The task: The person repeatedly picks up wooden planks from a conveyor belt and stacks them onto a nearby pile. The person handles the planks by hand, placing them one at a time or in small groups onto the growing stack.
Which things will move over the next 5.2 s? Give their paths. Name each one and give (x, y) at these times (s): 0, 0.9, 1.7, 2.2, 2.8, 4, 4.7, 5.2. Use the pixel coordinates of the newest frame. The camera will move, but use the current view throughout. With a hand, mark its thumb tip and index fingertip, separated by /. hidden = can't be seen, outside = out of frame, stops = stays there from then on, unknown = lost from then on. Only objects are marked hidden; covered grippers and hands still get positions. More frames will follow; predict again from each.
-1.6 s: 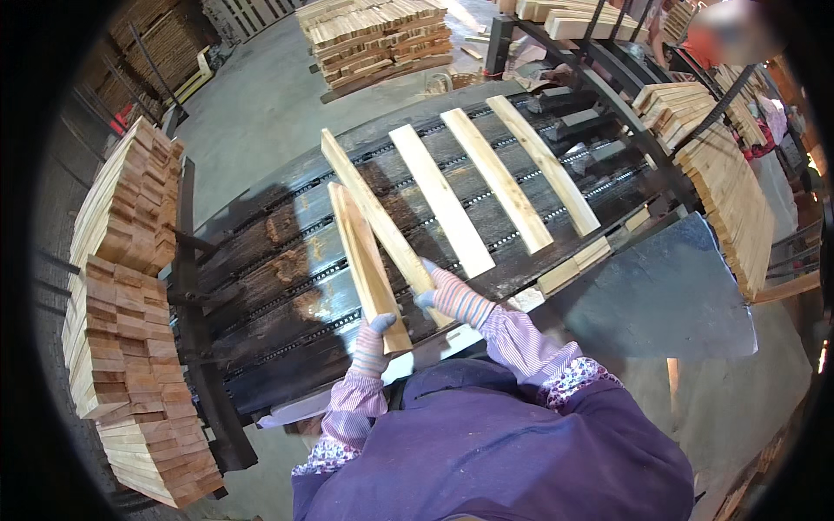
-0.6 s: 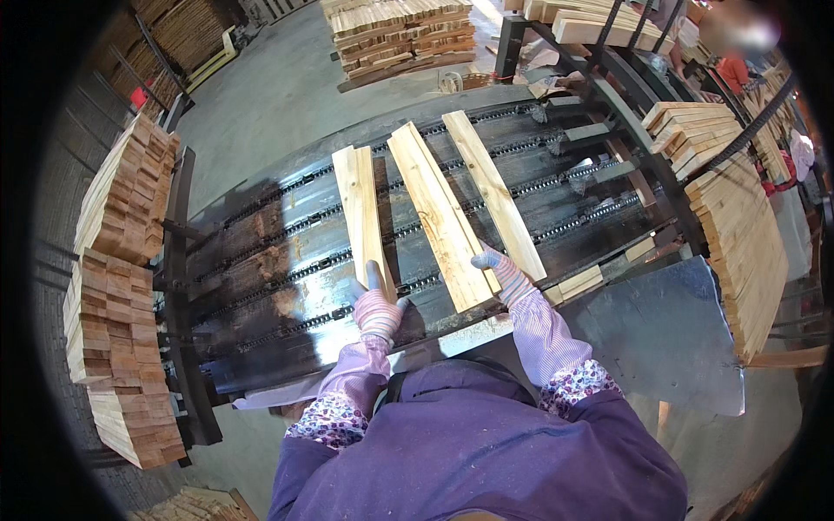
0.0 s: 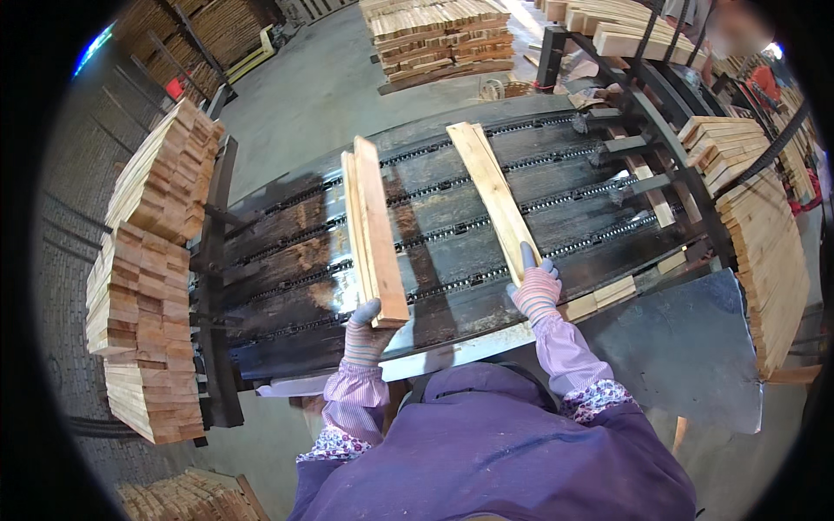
bundle of wooden planks: (374, 234) (400, 257) (397, 258) (52, 335) (100, 365) hidden hidden hidden
bundle of pale wooden planks: (495, 202) (438, 243) (474, 222) (465, 198) (344, 138) (144, 126) stops
bundle of wooden planks: hidden hidden hidden hidden hidden hidden (425, 211) (438, 221)
left hand: (372, 302)/(383, 280) (419, 302)/(425, 292) (417, 315)/(400, 290) (107, 356)/(78, 374) (108, 358)/(92, 373) (327, 338)/(322, 318) (420, 295)/(418, 275) (456, 291)/(457, 280)
right hand: (511, 290)/(529, 242) (452, 316)/(447, 288) (503, 284)/(498, 266) (524, 252)/(507, 239) (425, 197)/(407, 175) (282, 114)/(271, 90) (428, 265)/(437, 239) (500, 264)/(508, 220)

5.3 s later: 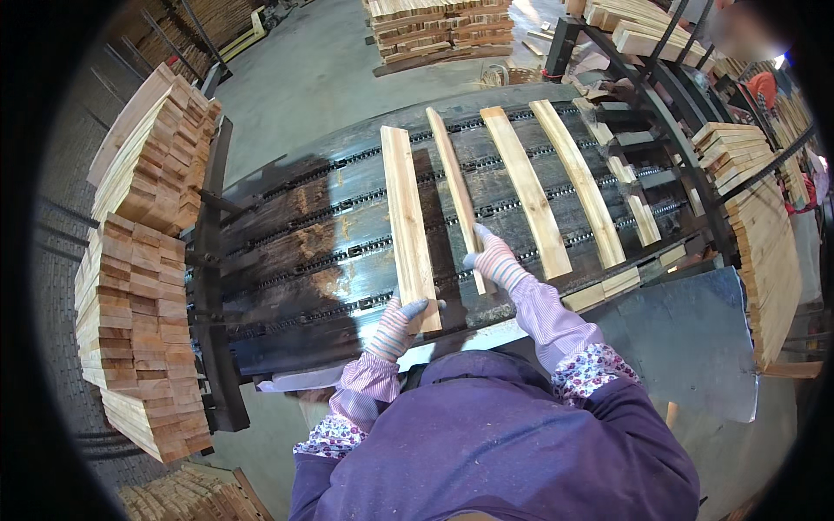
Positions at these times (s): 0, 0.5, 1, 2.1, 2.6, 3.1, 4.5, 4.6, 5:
bundle of wooden planks: (409, 229) (432, 222) (445, 217) (444, 227) (432, 232) (410, 241) (435, 238) (437, 234) (458, 211)
pale wooden plank: (526, 190) (526, 190) (514, 193) (513, 205) (462, 225) hidden hidden hidden hidden
bundle of pale wooden planks: (620, 169) (620, 169) (620, 169) (620, 169) (620, 169) (488, 200) (538, 191) (540, 192) (521, 210)
left hand: (424, 299)/(424, 284) (462, 293)/(435, 267) (466, 294)/(455, 274) (467, 304)/(456, 282) (467, 308)/(435, 274) (412, 325)/(435, 305) (440, 324)/(449, 301) (443, 316)/(452, 297) (479, 289)/(466, 261)
right hand: (469, 257)/(473, 228) (453, 273)/(442, 268) (517, 226)/(500, 215) (517, 237)/(502, 221) (457, 266)/(462, 229) (492, 265)/(506, 219) (537, 241)/(550, 202) (541, 229)/(542, 202) (531, 252)/(513, 229)

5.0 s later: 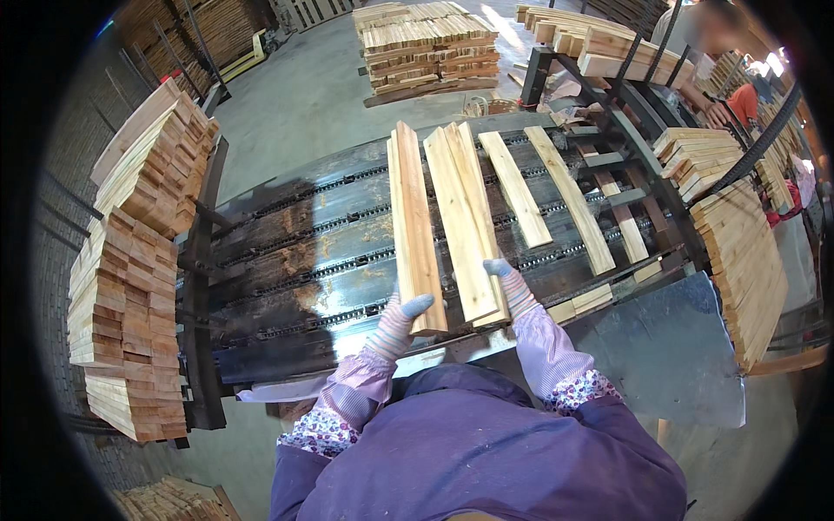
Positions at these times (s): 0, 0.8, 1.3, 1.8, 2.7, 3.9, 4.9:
bundle of wooden planks: (414, 228) (394, 252) (382, 255) (80, 324) (68, 379) hidden hidden
bundle of pale wooden planks: (465, 224) (450, 239) (483, 236) (455, 201) (319, 65) hidden hidden
wooden plank: hidden hidden hidden hidden hidden (327, 229) (352, 260)
left hand: (430, 297)/(424, 276) (419, 306)/(396, 295) (414, 312)/(387, 297) (174, 382)/(112, 373) (127, 407)/(95, 403) (359, 291)/(335, 265) (380, 328)/(353, 286)
right hand: (482, 265)/(470, 247) (448, 297)/(462, 253) (488, 290)/(490, 251) (481, 253)/(466, 218) (366, 129)/(353, 95) (424, 164)/(416, 138) (353, 310)/(371, 261)

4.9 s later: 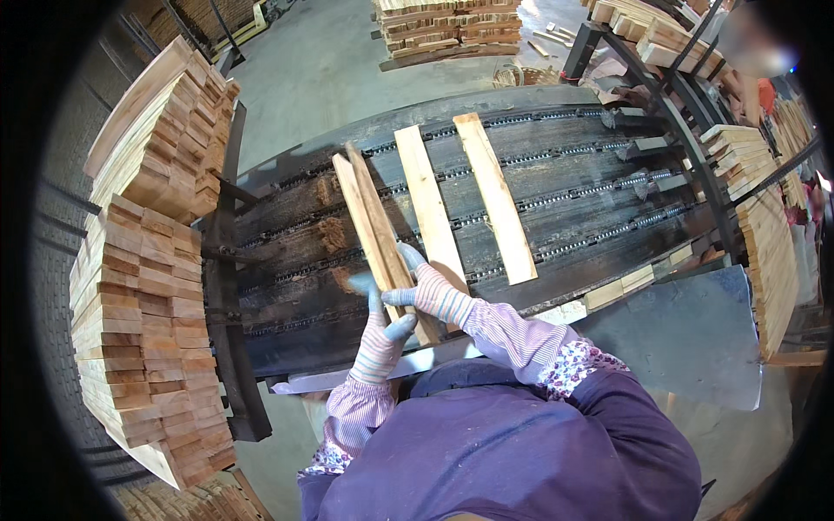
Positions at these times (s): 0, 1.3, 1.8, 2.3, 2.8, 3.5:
wooden plank: (380, 247) (375, 236) (440, 227) (428, 237) (429, 201) (521, 227)
bundle of pale wooden planks: (429, 211) (439, 221) (520, 203) (542, 194) (562, 135) (557, 194)
left hand: (412, 322)/(382, 274) (404, 322)/(391, 281) (459, 318)/(449, 278) (406, 274)/(442, 272) (468, 278)/(423, 245) (554, 293)/(510, 254)
right hand: (382, 300)/(398, 246) (451, 273)/(446, 243) (528, 253)/(508, 225) (545, 246)/(562, 219) (545, 223)/(548, 196) (529, 253)/(536, 234)

